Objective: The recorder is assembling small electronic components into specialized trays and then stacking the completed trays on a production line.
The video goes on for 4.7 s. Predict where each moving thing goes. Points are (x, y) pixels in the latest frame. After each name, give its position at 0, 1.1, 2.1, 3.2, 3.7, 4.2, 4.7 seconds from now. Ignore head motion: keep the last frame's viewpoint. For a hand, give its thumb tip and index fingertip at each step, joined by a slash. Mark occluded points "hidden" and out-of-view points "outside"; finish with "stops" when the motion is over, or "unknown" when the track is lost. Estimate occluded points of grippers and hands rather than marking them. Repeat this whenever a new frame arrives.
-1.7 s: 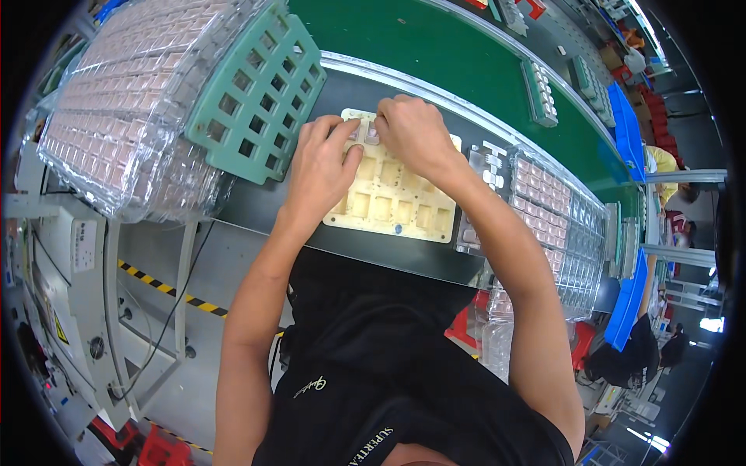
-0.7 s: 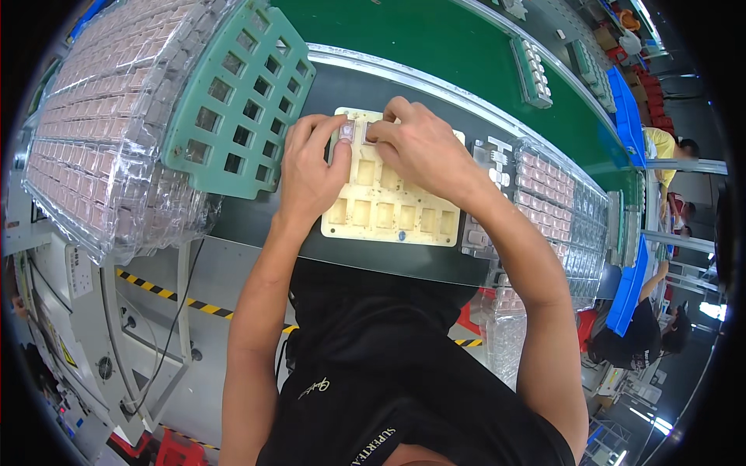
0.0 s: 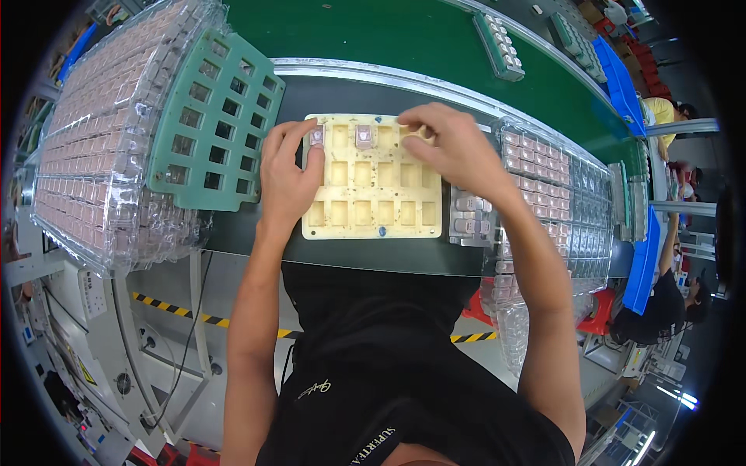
small pink component: (364, 136) (340, 134) stops
small pink component: hidden hidden (462, 161) (366, 125) (369, 130) hidden hidden
small pink component: hidden hidden (474, 161) (382, 130) (386, 134) (371, 133) (384, 138)
left hand: (314, 149)/(313, 125) (311, 150)/(310, 125) (454, 167)/(458, 157) (355, 122)/(361, 114) (362, 118)/(360, 116) (353, 121)/(352, 118) (354, 113)/(358, 108)
right hand: (408, 141)/(406, 122) (346, 144)/(345, 122) (471, 170)/(473, 156) (389, 124)/(383, 121) (390, 120)/(388, 119) (376, 131)/(373, 126) (509, 162)/(507, 148)

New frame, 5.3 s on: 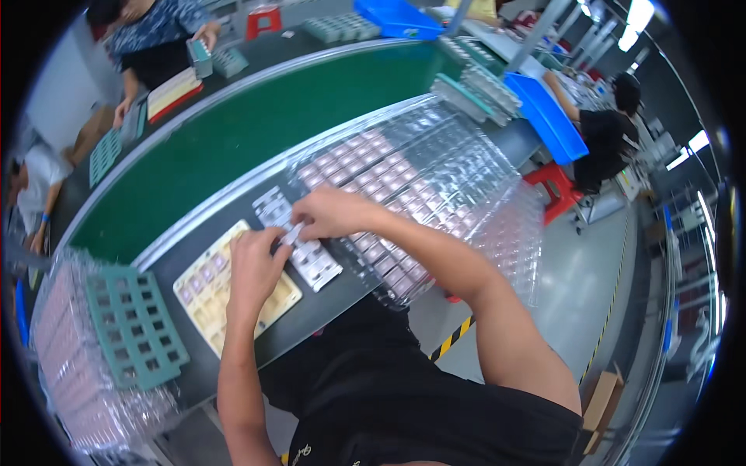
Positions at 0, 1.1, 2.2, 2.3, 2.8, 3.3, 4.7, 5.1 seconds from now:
small pink component: (283, 239) (233, 239) stops
small pink component: (297, 230) (241, 232) stops
small pink component: hidden hidden (318, 236) (315, 236) (320, 217) (300, 212) (266, 258) (264, 259)
small pink component: hidden hidden hidden hidden hidden (303, 245) (257, 269) (255, 269)
left hand: (287, 249)/(282, 237) (230, 245)/(230, 233) (225, 238)/(226, 235) (223, 239)/(224, 232) (298, 256)/(286, 249) (311, 255)/(301, 251) (248, 262)/(249, 260) (247, 260)/(246, 261)
right hand: (304, 236)/(299, 221) (247, 227)/(244, 220) (319, 239)/(321, 227) (319, 245)/(320, 233) (321, 226)/(323, 214) (310, 212)/(300, 201) (266, 246)/(266, 239) (326, 237)/(325, 225)

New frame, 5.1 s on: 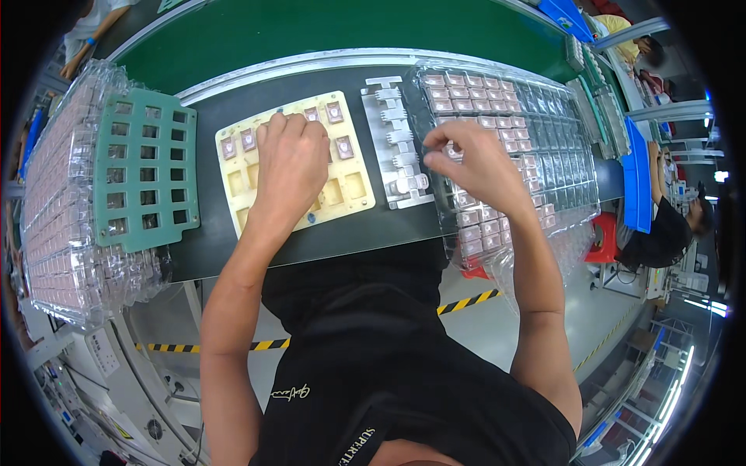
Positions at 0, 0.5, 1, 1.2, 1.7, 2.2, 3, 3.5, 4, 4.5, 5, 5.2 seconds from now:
small pink component: (421, 182) (424, 180) (395, 118) (319, 146) (305, 159) stops
small pink component: (402, 185) (402, 185) (383, 179) (276, 158) (289, 163) (280, 167) stops
gray metal component rack: (396, 142) (396, 142) (396, 142) (396, 142) (396, 142) (396, 142) (392, 136) (471, 96) (597, 109) (601, 105) (602, 114) (602, 114)
left hand: (321, 139)/(318, 140) (341, 141)/(333, 134) (377, 182)/(374, 171) (276, 164)/(278, 153) (277, 156)/(277, 150) (274, 160)/(274, 157) (227, 175)/(228, 164) (206, 177)/(209, 169) (193, 187)/(195, 180) (194, 192)/(195, 186) (209, 181)/(211, 174) (225, 157)/(223, 144)
right hand: (430, 157)/(433, 145) (424, 190)/(428, 174) (404, 128)/(394, 108) (326, 139)/(316, 124) (307, 144)/(312, 141) (312, 143)/(311, 144) (385, 162)/(419, 140) (478, 110)/(481, 98) (601, 119)/(603, 108) (602, 109)/(614, 104) (490, 42)/(490, 41) (450, 24)/(457, 32)

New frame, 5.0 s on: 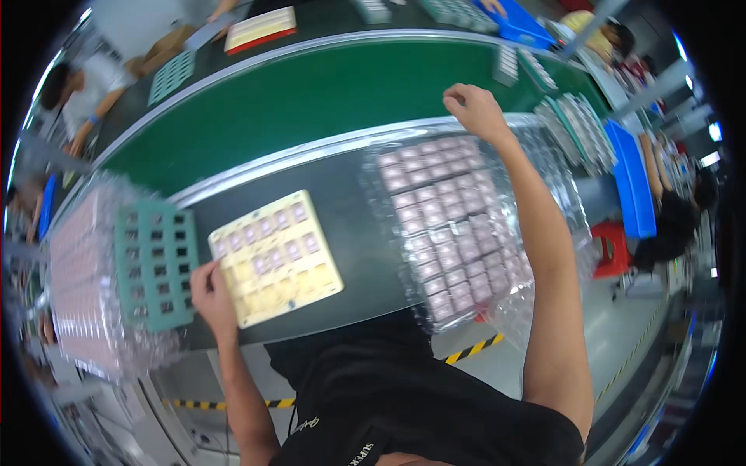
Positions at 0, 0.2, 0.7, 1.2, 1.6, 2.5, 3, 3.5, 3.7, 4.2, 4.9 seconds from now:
gray metal component rack: (506, 63) (506, 63) (506, 63) (506, 63) (506, 63) (443, 69) (346, 126) (344, 202) stops
long green strip: hidden hidden hidden hidden hidden hidden (362, 123) (363, 194) (362, 203) (369, 197) (373, 193)
left hand: (215, 270)/(216, 264) (224, 252)/(220, 242) (236, 193)/(241, 187) (223, 213)/(229, 205) (206, 216)/(221, 213) (209, 208)/(227, 208) (221, 198)/(235, 198) (222, 196)/(235, 195) (219, 198)/(231, 195) (217, 198)/(230, 196) (219, 203)/(231, 200)
right hand: (448, 99)/(449, 97) (409, 88)/(420, 93) (415, 80)/(424, 87) (390, 94)/(403, 99) (435, 73)/(450, 73) (434, 79)/(453, 84) (346, 146)/(380, 139) (347, 240)/(384, 226) (348, 250)/(383, 238) (375, 216)/(375, 221) (382, 218)/(388, 217)

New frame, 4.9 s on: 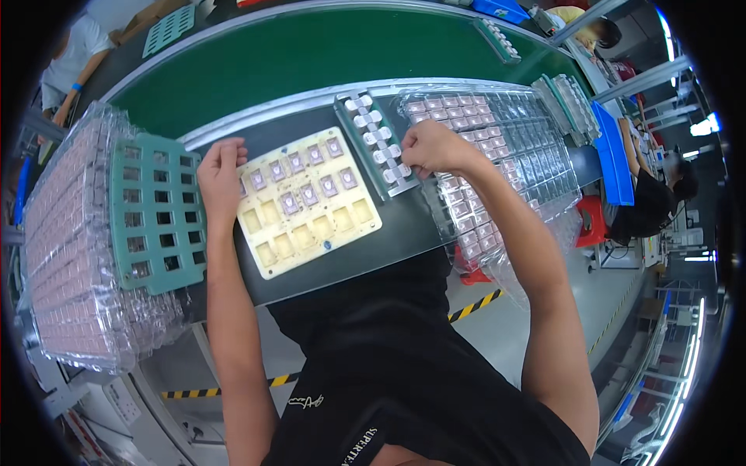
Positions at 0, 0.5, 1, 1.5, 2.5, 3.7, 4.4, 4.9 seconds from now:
small pink component: hidden hidden hidden hidden hidden (406, 167) (312, 165) (268, 212)
long green strip: (397, 134) (367, 95) (336, 157) (329, 123) (583, 100) hidden hidden hidden
left hand: (230, 142)/(241, 141) (234, 138)/(247, 136) (235, 139)/(247, 137) (230, 139)/(241, 138) (191, 162)/(201, 159) (403, 182)/(395, 173) (255, 206)/(257, 192) (248, 209)/(253, 202)
right hand: (407, 158)/(410, 159) (405, 134)/(408, 130) (369, 159)/(382, 151) (366, 147)/(380, 137) (580, 107)/(589, 105) (410, 173)/(414, 162) (330, 170)/(318, 151) (271, 195)/(274, 189)

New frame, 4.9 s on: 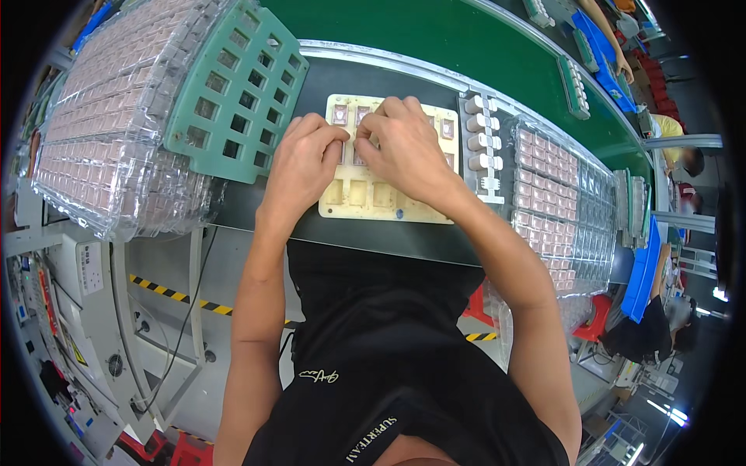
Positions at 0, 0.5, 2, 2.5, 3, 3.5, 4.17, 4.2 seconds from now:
small pink component: (476, 163) (476, 163) (459, 163) (434, 196) (440, 199) stops
small pink component: (497, 163) (497, 163) (497, 166) (452, 200) stops
small pink component: (477, 142) (477, 142) (477, 142) (477, 142) (477, 142) (464, 137) (461, 132) (460, 132)
small pink component: (497, 143) (497, 143) (497, 143) (497, 143) (494, 143) (507, 143) (523, 165) (522, 166)
left hand: (335, 140)/(342, 137) (327, 139)/(338, 128) (444, 167)/(450, 155) (417, 193)/(426, 185) (463, 151)/(462, 139) (455, 130)/(451, 125) (458, 144)/(460, 123) (459, 147)/(461, 124)
right hand: (365, 140)/(369, 135) (363, 138)/(368, 137) (496, 175)/(493, 158) (453, 189)/(454, 185) (493, 145)/(499, 143) (510, 146)/(509, 133) (523, 168)/(526, 151) (522, 168)/(524, 151)

